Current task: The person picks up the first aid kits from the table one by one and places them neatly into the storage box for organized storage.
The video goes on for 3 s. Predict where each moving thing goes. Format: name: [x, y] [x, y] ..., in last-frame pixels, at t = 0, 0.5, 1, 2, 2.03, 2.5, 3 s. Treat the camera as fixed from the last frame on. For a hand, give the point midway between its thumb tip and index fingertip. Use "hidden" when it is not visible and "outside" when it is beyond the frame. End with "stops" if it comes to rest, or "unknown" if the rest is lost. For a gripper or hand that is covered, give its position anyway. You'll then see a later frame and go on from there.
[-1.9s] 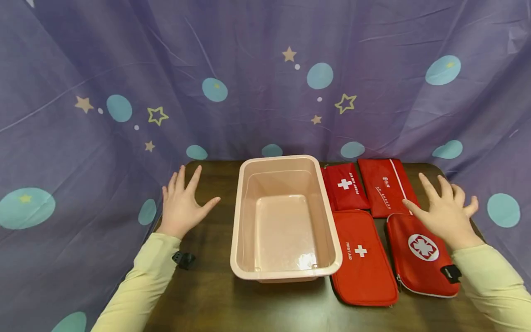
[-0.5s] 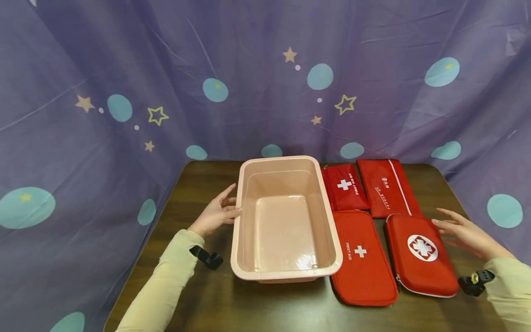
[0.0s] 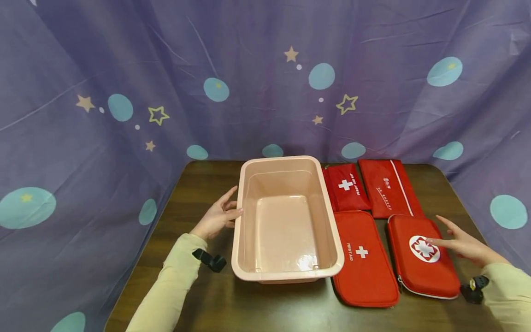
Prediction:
right hand: [428, 227] [425, 236] [422, 235] [415, 235] [414, 234] [415, 232] [422, 236]

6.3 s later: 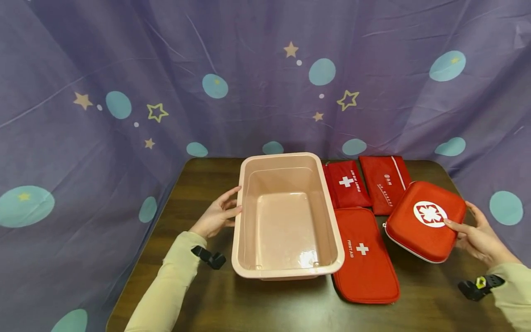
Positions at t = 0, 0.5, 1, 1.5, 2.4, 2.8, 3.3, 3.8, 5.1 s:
red hard first aid case with round white emblem: [426, 220] [419, 213] [415, 207] [409, 200] [399, 192] [394, 188] [376, 180] [358, 174] [289, 177]

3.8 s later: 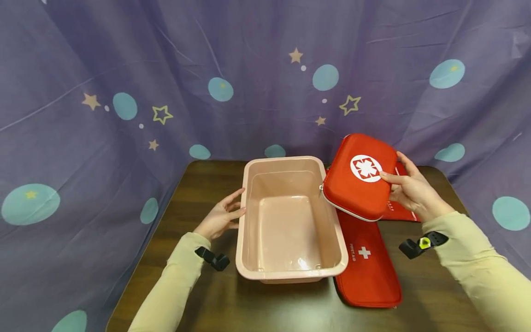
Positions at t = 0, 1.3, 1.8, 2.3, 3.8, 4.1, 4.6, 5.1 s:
red hard first aid case with round white emblem: [361, 176] [294, 179] [283, 188] [278, 200] [275, 218] stops
right hand: [382, 160] [310, 160] [296, 169] [288, 180] [279, 197] stops

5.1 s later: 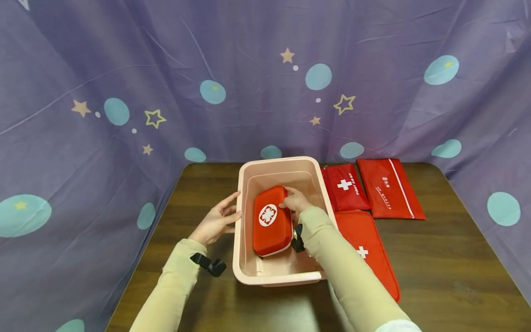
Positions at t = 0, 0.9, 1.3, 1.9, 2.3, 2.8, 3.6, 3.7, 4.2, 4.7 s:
right hand: [275, 196] [276, 193] [270, 192] [271, 186] [274, 183] [277, 175] [295, 174] [299, 175] [314, 184] [325, 189]

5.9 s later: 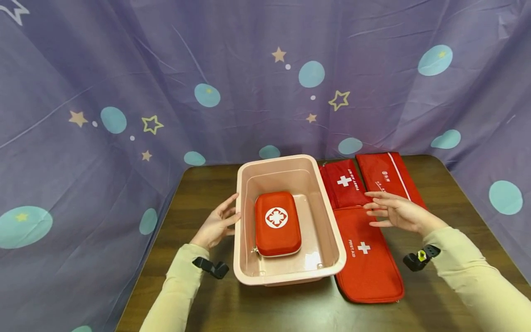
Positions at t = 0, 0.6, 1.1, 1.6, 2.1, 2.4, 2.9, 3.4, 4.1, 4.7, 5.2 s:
right hand: [364, 198] [378, 207] [377, 215] [369, 223] [361, 233] [359, 235] [359, 237] [359, 237] [358, 238] [358, 237] [362, 235]

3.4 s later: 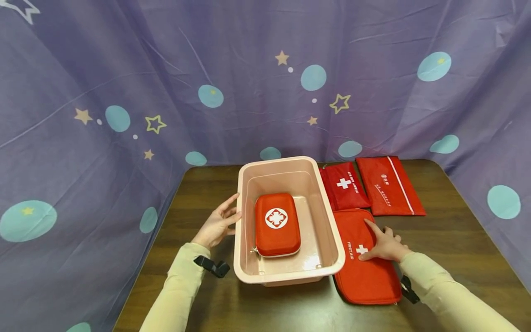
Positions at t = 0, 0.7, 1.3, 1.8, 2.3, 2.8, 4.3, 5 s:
right hand: [358, 239] [357, 239] [357, 239] [360, 237] [369, 233] [369, 232] [367, 228] [367, 226]

